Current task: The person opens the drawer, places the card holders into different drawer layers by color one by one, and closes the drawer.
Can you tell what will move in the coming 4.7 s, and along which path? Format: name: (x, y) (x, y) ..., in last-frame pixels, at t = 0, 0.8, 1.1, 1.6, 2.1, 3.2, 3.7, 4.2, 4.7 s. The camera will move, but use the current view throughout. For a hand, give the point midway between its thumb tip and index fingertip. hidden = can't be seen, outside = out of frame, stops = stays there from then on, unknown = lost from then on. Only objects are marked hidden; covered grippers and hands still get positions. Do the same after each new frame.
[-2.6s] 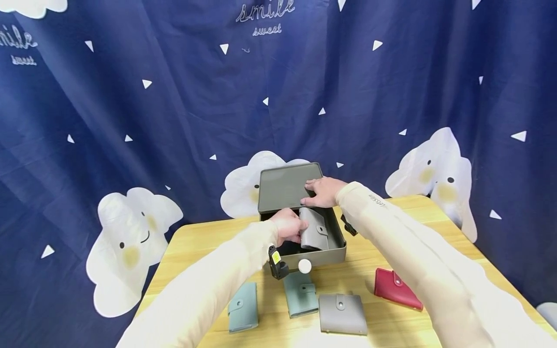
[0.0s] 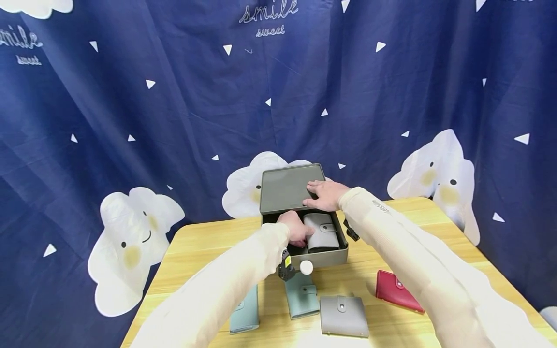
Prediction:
left hand: (307, 234) (287, 209) (277, 196) (275, 194) (280, 195) stops

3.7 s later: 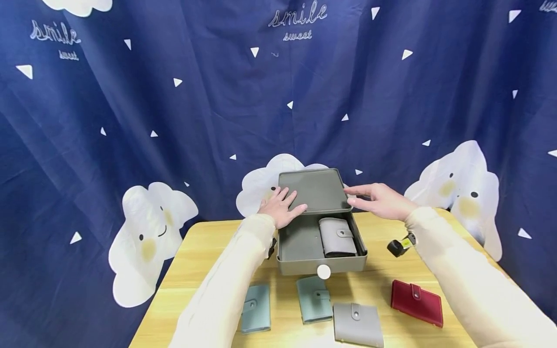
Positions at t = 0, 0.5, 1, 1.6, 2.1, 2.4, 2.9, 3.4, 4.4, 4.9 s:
right hand: (345, 196) (376, 198) (379, 221) (375, 255) (366, 279) (363, 291) (361, 309) (358, 319) (360, 323) (365, 323)

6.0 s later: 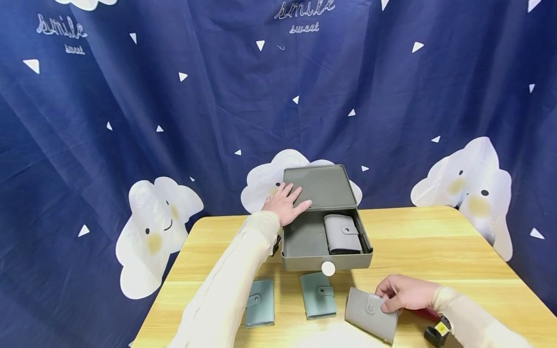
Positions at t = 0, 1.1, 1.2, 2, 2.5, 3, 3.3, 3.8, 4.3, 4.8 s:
gray card holder: (372, 314) (389, 273) (393, 268) (395, 219) (380, 212) (355, 217) (346, 223) (334, 227) (323, 230) (318, 236)
right hand: (386, 311) (400, 273) (402, 268) (407, 224) (391, 216) (365, 217) (355, 220) (343, 224) (333, 231) (327, 235)

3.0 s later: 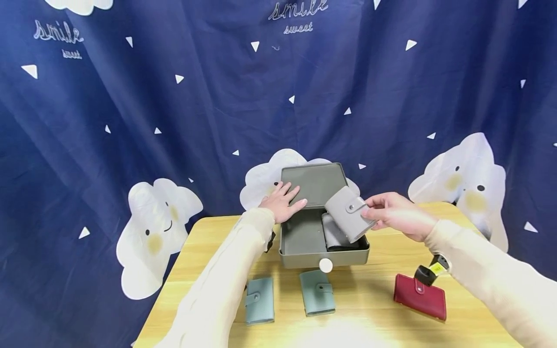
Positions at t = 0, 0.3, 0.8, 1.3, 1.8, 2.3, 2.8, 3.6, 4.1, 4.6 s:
gray card holder: (350, 214) (341, 220) (329, 224) (319, 228) (314, 233) (306, 237) (300, 238) stops
right hand: (360, 214) (350, 217) (339, 222) (329, 229) (323, 233) (318, 237) (314, 243) (313, 245) (316, 231) (324, 226)

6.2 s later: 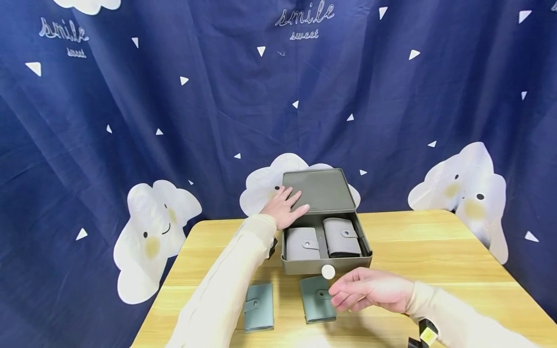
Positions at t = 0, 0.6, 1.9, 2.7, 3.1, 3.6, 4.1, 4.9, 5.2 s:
dark gray drawer with white knob: (326, 260) (326, 260) (327, 258) (326, 251) (325, 245) (323, 239) (321, 232) (321, 226) (321, 225)
right hand: (335, 294) (325, 285) (322, 276) (321, 268) (320, 262) (316, 253) (314, 244) (315, 238) (315, 236)

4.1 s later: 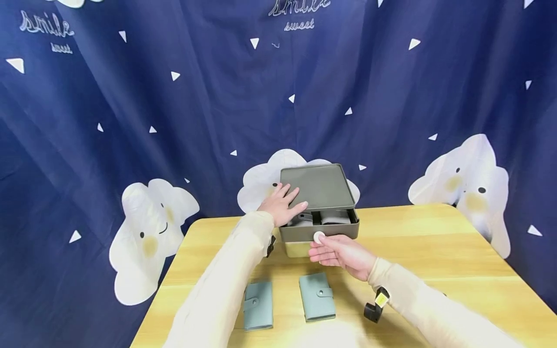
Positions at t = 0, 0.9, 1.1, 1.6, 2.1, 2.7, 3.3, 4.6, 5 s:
dark gray drawer with white knob: (319, 230) (319, 224) (319, 223) (319, 219) stops
white drawer with yellow knob: hidden (301, 234) (301, 234) (301, 234) (301, 234) (301, 234) (301, 234) (314, 233) (314, 235)
right hand: (312, 243) (313, 236) (313, 234) (312, 229) (311, 225) (311, 232) (311, 245) (313, 240) (312, 241)

